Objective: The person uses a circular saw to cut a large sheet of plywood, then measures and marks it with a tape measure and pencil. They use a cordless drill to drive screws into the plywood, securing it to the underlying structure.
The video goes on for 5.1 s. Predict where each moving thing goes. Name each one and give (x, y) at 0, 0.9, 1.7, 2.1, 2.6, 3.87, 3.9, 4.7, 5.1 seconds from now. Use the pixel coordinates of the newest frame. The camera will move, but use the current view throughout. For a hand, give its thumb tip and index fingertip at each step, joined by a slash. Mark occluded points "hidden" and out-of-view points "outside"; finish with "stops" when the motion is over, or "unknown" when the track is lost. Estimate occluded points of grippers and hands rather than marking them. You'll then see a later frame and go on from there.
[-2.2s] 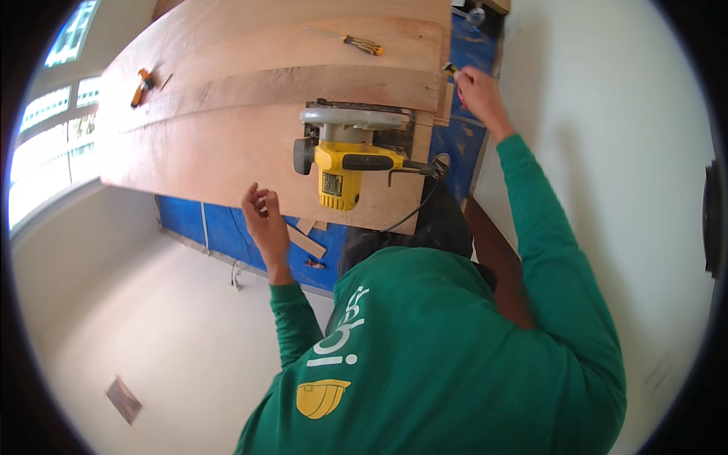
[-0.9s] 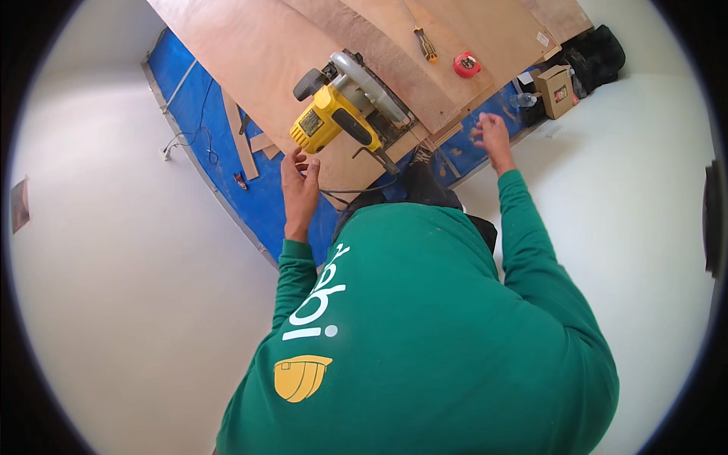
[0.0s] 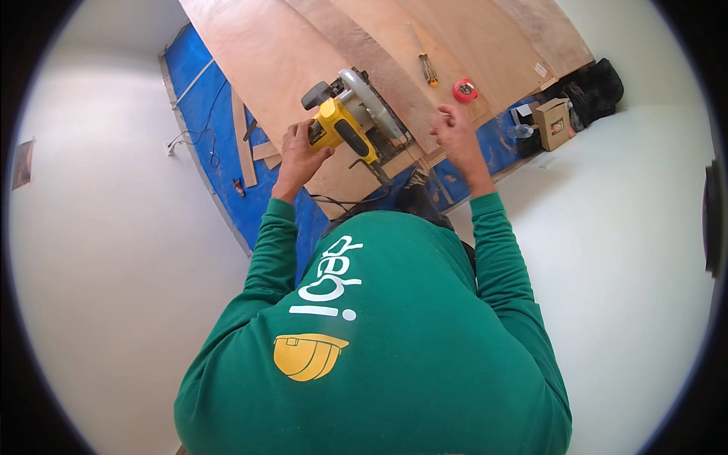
yellow circular saw: (350, 119) (351, 117) (360, 120) (349, 118) (349, 117) (313, 88) (309, 83) (290, 61) (292, 65)
left hand: (328, 149)/(311, 120) (343, 156)/(324, 111) (345, 161)/(331, 118) (337, 162)/(324, 117) (331, 157)/(319, 114) (295, 132)/(280, 92) (293, 125)/(279, 87) (284, 95)/(275, 68) (263, 120)/(242, 104)
right hand: (430, 119)/(438, 111) (353, 146)/(362, 128) (352, 141)/(359, 130) (342, 140)/(350, 128) (338, 138)/(345, 129) (294, 112)/(301, 104) (290, 105)/(298, 97) (269, 82)/(277, 75) (287, 111)/(296, 97)

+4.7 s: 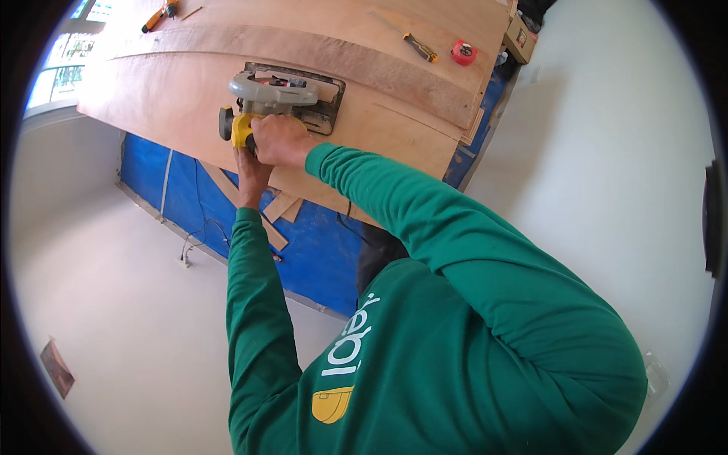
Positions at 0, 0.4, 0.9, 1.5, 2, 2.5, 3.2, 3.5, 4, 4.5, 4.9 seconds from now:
orange cordless drill: (164, 11) (164, 11) (164, 11) (164, 11) (164, 11) (164, 11) (169, 8) outside outside (445, 264) (485, 218)
yellow pencil: (191, 14) (191, 14) (191, 14) (191, 14) (191, 14) (191, 14) hidden hidden hidden hidden (408, 155)
left hand: (279, 149)/(251, 127) (275, 186)/(239, 184) (378, 437)/(371, 435) (311, 292)/(310, 267) (202, 164)/(193, 140) (192, 18)/(188, 10) (190, 10)/(167, 16) (188, 0)/outside (221, 29)/(265, 11) (402, 227)/(415, 233) (403, 167)/(411, 160)
right hand: (261, 146)/(263, 134) (307, 165)/(306, 145) (451, 175)/(451, 162) (488, 205)/(498, 191) (496, 170)/(505, 158) (495, 275)/(508, 274) (454, 282)/(473, 280) (436, 290)/(454, 291) (421, 157)/(470, 127) (418, 281)/(412, 253) (462, 223)/(459, 206)

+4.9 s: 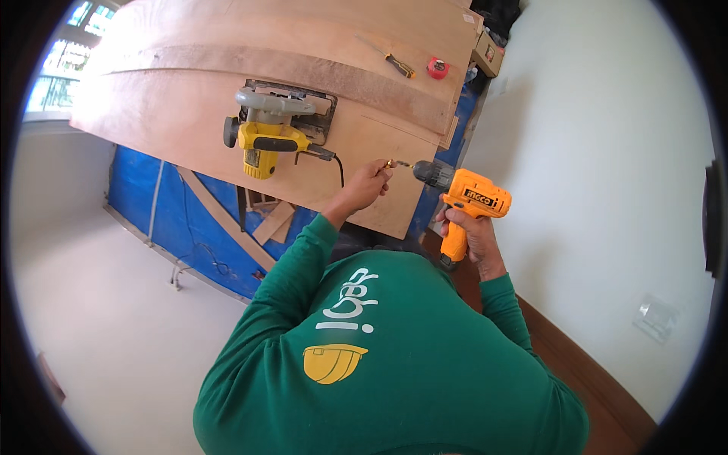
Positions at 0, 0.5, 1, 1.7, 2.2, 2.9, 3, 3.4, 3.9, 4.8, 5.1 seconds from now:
orange cordless drill: (469, 199) (493, 129) (487, 118) (483, 117) (482, 110) (480, 108) (480, 115) (481, 113) (482, 108) (496, 91) (498, 100)
yellow pencil: (392, 164) (382, 145) (365, 147) stops
small screw: hidden hidden hidden hidden hidden hidden hidden (430, 105) (433, 107) (442, 108) (445, 108)
left hand: (389, 172)/(395, 168) (382, 149)/(386, 140) (421, 124)/(425, 106) (430, 129)/(433, 103) (425, 128)/(433, 96) (423, 124)/(435, 100) (422, 129)/(433, 99) (422, 133)/(432, 99) (438, 131)/(443, 109) (442, 123)/(443, 119) (437, 132)/(442, 115)
right hand: (449, 211)/(444, 199) (479, 142)/(478, 139) (480, 132)/(478, 131) (477, 131)/(476, 129) (472, 126)/(473, 128) (471, 124)/(473, 127) (469, 130)/(470, 131) (468, 127)/(468, 128) (470, 124)/(471, 124) (483, 105)/(484, 106) (484, 112)/(485, 113)

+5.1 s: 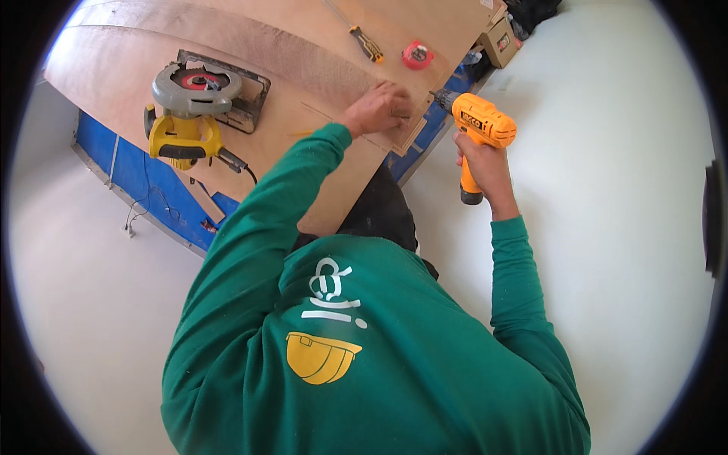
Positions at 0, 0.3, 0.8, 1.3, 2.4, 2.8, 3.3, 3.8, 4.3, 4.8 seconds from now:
red tape measure: (417, 55) (417, 55) (417, 55) (417, 55) (417, 55) (417, 55) (417, 55) (417, 55) (417, 55) (416, 91)
orange cordless drill: (480, 125) (481, 150) (484, 175) (484, 187) (482, 183) (480, 180) (470, 171) (391, 5) outside outside
yellow pencil: (303, 134) hidden hidden hidden (325, 122) (335, 142) stops
left hand: (397, 131)/(410, 112) (367, 125)/(398, 86) (365, 119)/(395, 84) (371, 111)/(390, 82) (328, 120)/(325, 109) (326, 130)/(315, 115) (250, 140)/(239, 124) (355, 149)/(348, 126) (329, 180)/(318, 165) (385, 96)/(385, 91)
right hand: (457, 134)/(459, 133) (455, 154)/(456, 153) (458, 175)/(460, 171) (460, 183)/(462, 179) (456, 180)/(456, 178) (453, 176)/(454, 175) (443, 172)/(444, 164) (402, 21)/(404, 2) (398, 17)/(416, 6) (406, 100)/(401, 69)

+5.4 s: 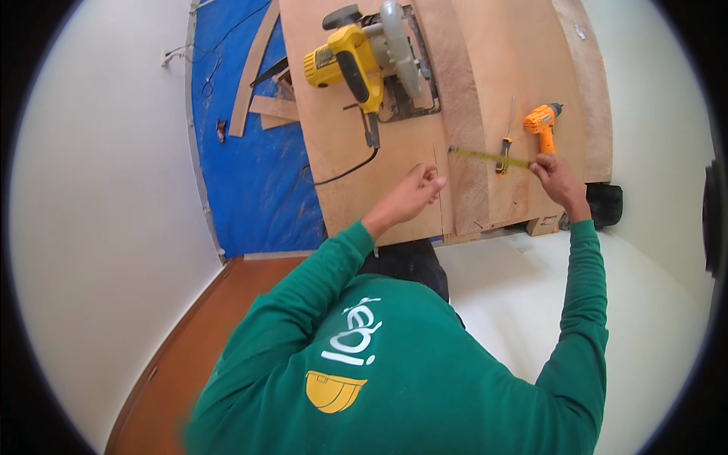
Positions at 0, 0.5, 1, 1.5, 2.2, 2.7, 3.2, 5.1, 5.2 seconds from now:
red tape measure: (543, 168) (529, 62) (520, 47) (505, 40) (507, 28) stops
left hand: (439, 178)/(435, 174) (371, 246)/(372, 232) (365, 243)/(364, 231) (364, 239)/(365, 230) stops
right hand: (534, 163)/(537, 166) (518, 55)/(523, 60) (509, 40)/(516, 46) (499, 36)/(506, 40) (501, 27)/(506, 30) (502, 25)/(506, 27) (500, 24)/(505, 27) (493, 25)/(500, 27) (492, 23)/(499, 26)

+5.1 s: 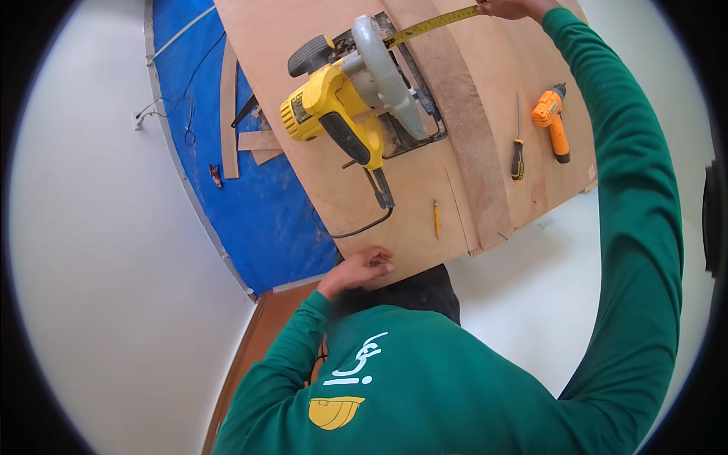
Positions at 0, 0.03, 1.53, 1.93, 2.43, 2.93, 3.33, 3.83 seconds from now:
red tape measure: (489, 8) (489, 6) (495, 1) (501, 2) (549, 93) (463, 286) (388, 285) (378, 257)
left hand: (392, 266)/(390, 254) (392, 264)/(390, 253) (397, 264)/(393, 251) (399, 265)/(396, 253) (406, 262)/(402, 249) (426, 263)/(421, 250) (421, 271)/(415, 274) (410, 242)/(399, 248)
right hand: (479, 8)/(486, 8) (478, 6)/(484, 6) (484, 1)/(495, 3) (490, 2)/(503, 6) (542, 90)/(544, 89) (465, 273)/(457, 281) (405, 273)/(390, 269) (424, 286)/(411, 285)

